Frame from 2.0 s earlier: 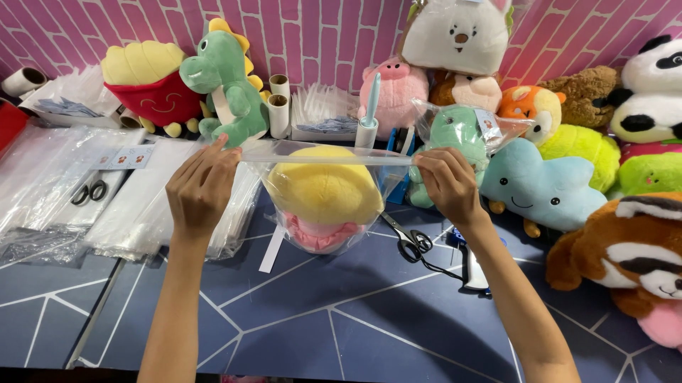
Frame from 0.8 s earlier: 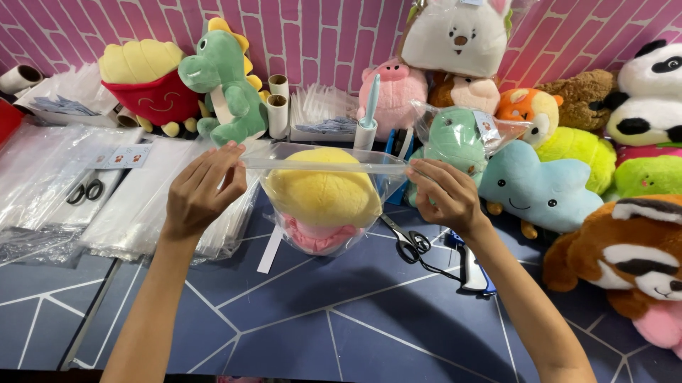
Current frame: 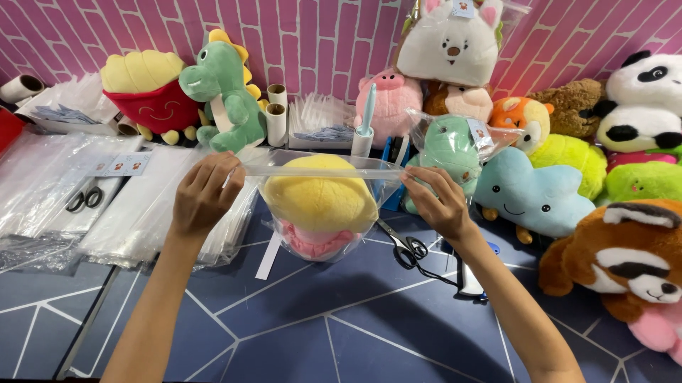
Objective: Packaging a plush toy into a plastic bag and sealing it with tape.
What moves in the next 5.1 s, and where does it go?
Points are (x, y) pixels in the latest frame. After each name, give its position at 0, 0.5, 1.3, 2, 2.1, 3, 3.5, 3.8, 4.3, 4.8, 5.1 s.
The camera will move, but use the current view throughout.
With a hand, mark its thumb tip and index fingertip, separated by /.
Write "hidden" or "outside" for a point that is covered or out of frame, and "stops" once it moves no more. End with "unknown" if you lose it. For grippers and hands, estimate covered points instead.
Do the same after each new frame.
left hand: (236, 156)/(239, 169) (245, 163)/(236, 167) (358, 212)/(364, 173) (365, 194)/(362, 160) stops
right hand: (408, 173)/(401, 176) (411, 173)/(402, 176) (415, 178)/(405, 175) (396, 199)/(395, 185) (399, 191)/(401, 178) (402, 176)/(400, 176) (396, 177)/(390, 188) (393, 184)/(392, 192) (392, 186)/(395, 193) (376, 168)/(379, 144) (365, 164)/(379, 127)

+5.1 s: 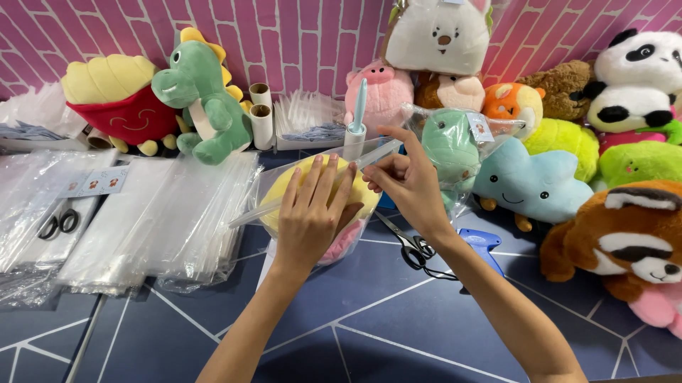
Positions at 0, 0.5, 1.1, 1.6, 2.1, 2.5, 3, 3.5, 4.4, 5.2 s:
left hand: (365, 197)/(357, 164) (365, 198)/(357, 164) (364, 198)/(356, 165) (364, 198)/(354, 165) (364, 198)/(355, 164) (360, 198)/(349, 165) (360, 198)/(348, 163) (357, 198)/(349, 162) (337, 196)/(320, 158) (269, 216)/(282, 207)
right hand: (367, 170)/(378, 129) (368, 168)/(371, 130) (366, 161)/(368, 132) (368, 165)/(366, 140) (382, 175)/(374, 136) (360, 165)/(358, 157) (358, 165)/(358, 166) (370, 195)/(358, 172) (359, 177)/(355, 166) (358, 170)/(354, 163)

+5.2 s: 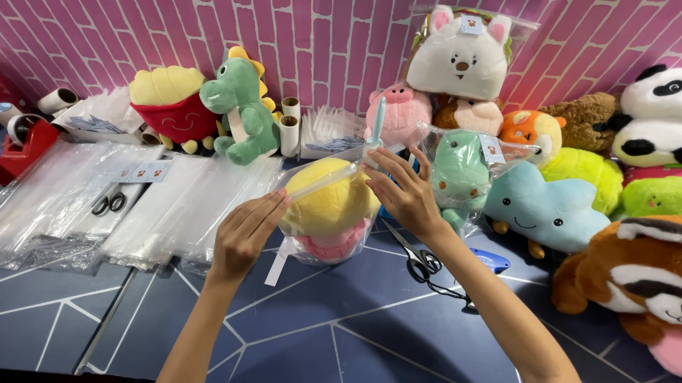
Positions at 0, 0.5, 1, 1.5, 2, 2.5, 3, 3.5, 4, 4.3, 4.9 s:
blonde plush doll in clear plastic bag: (329, 209) (325, 199) (327, 200) (338, 194) (346, 194) (336, 194) (329, 201) stops
left hand: (280, 206)/(292, 199) (298, 213)/(304, 212) (293, 219)/(307, 209) (309, 219)/(325, 212) (319, 228)/(335, 214) (311, 234)/(332, 223) (310, 226)/(329, 225) (313, 232)/(332, 227) (315, 232)/(334, 228) (315, 234)/(336, 230) (310, 228)/(327, 228)
right hand: (366, 175)/(362, 168) (373, 157)/(353, 149) (377, 160)/(354, 145) (424, 194)/(414, 187) (404, 194)/(403, 194) (408, 190)/(406, 191) (402, 186)/(403, 195) (393, 204)/(390, 201) (393, 203)/(392, 206) (397, 206)/(392, 209) (382, 212)/(381, 210)

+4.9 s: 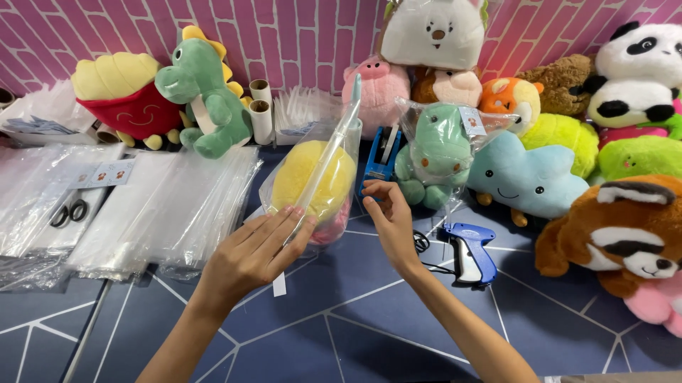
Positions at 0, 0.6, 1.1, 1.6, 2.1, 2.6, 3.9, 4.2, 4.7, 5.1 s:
right hand: (366, 195)/(365, 193) (324, 200)/(302, 156) (314, 201)/(301, 163) (310, 203)/(300, 162) (328, 189)/(321, 149) (316, 207)/(312, 208) (320, 223)/(323, 184) (312, 229)/(317, 189) (304, 241)/(306, 201) (318, 239)/(319, 182)

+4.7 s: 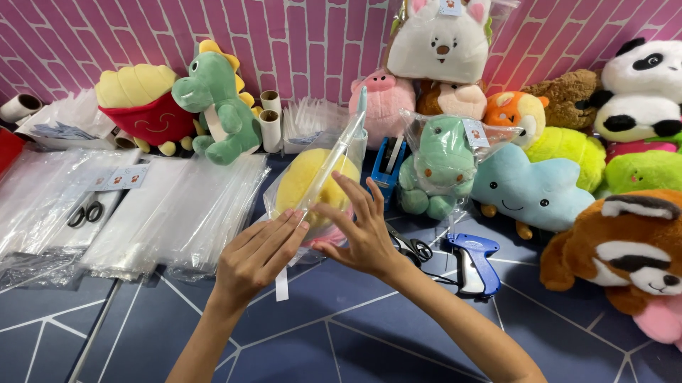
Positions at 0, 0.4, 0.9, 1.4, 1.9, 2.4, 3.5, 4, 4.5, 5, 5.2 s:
blonde plush doll in clear plastic bag: (317, 198) (314, 198) (316, 196) (317, 197) (317, 197) (325, 195) (335, 193) (337, 201) (340, 202) (346, 203) (354, 200)
left hand: (295, 228)/(310, 224) (294, 230)/(310, 221) (314, 232)/(306, 197) (310, 218)/(309, 202) (269, 249)/(283, 179) (284, 206)/(287, 182) (325, 241)/(287, 194) (315, 229)/(291, 198) (334, 246)/(296, 201) (336, 242)/(296, 196) (341, 241)/(300, 193)
right hand: (307, 245)/(311, 207) (321, 243)/(324, 188) (341, 237)/(348, 201) (339, 242)/(346, 204) (343, 246)/(356, 208) (328, 245)/(351, 207) (372, 208)/(369, 191) (381, 208)/(381, 188) (375, 213)/(379, 191) (381, 223)/(384, 198) (387, 237)/(396, 196)

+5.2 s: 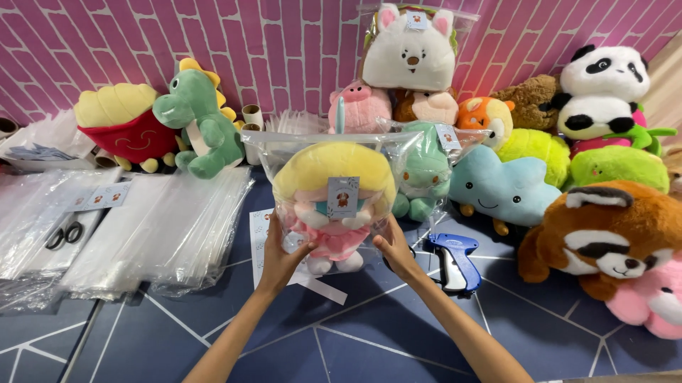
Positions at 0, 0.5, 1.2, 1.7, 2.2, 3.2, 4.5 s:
blonde plush doll in clear plastic bag: (334, 202) (460, 182) (515, 197) (519, 189) (516, 191) (503, 209) (520, 210)
blue and white tagging gun: (456, 261) (456, 261) (456, 261) (473, 268) (446, 273) (431, 272) (431, 272)
left hand: (323, 243)/(282, 199) (424, 237)/(389, 174) (465, 223)/(445, 189) (460, 279)/(469, 250) (429, 296)/(438, 267) (452, 260)/(443, 239) (214, 272)/(205, 255)
right hand: (368, 237)/(375, 198) (477, 226)/(490, 198) (526, 234)/(549, 222) (531, 227)/(544, 215) (527, 230)/(543, 215) (518, 235)/(539, 218) (545, 237)/(582, 203)

